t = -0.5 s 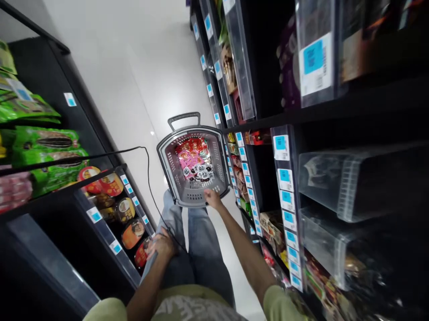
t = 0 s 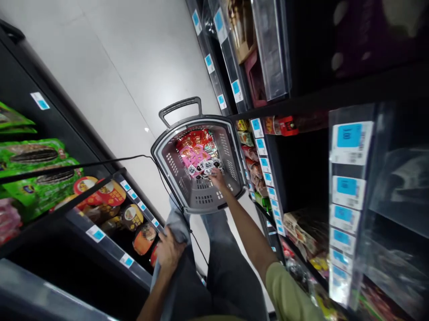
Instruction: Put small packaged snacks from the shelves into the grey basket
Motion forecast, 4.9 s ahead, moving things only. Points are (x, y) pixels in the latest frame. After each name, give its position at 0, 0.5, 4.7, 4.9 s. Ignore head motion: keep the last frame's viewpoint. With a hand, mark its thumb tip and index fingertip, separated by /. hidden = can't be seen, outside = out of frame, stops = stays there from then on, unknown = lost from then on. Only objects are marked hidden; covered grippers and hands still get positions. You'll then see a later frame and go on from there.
right hand: (209, 175)/(210, 169) (190, 156)/(195, 149) unknown

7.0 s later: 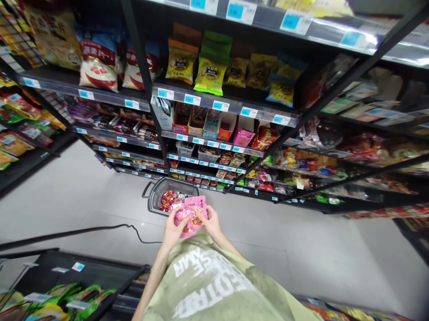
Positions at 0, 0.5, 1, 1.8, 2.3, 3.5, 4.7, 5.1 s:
pink snack pouch: (186, 218) (185, 218) (186, 219) (189, 219) (187, 217) (167, 224) stops
pink snack pouch: (196, 212) (211, 205) (214, 203) (216, 204) (215, 204) (212, 204) hidden (222, 218)
left hand: (188, 217)/(183, 208) (187, 217)/(179, 204) (188, 217)/(180, 204) (192, 218)/(183, 208) (190, 218)/(186, 213) (173, 214)/(178, 207) (175, 215)/(177, 208) (170, 212)/(176, 208)
right hand: (198, 212)/(200, 209) (212, 206)/(217, 205) (215, 204)/(219, 203) (219, 205)/(220, 203) (219, 205)/(219, 203) (214, 206)/(217, 205) unknown

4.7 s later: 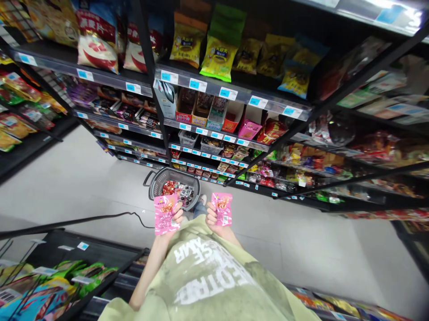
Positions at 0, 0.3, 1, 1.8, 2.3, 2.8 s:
pink snack pouch: (167, 213) (168, 213) (183, 208) (185, 204) (181, 203) (177, 203)
pink snack pouch: hidden (221, 210) (203, 213) (197, 215) (195, 210) (193, 203)
left hand: (175, 204)/(177, 198) (170, 201)/(175, 198) (181, 202)/(178, 200) (191, 209)/(186, 200) (186, 204)/(181, 201) (182, 201)/(177, 198)

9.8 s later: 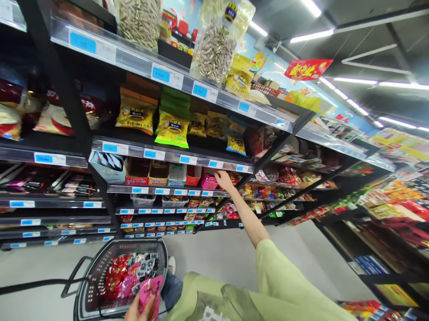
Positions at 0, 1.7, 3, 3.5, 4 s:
pink snack pouch: (150, 296) (173, 312) (175, 303) (171, 309) (168, 319)
left hand: (153, 296)/(150, 291) (168, 303)/(168, 299) (172, 311)/(163, 314) (167, 314)/(159, 316) (168, 318)/(176, 305)
right hand: (217, 174)/(214, 173) (176, 292)/(172, 298) (178, 285)/(176, 292) (184, 276)/(178, 289) (178, 291)/(174, 288)

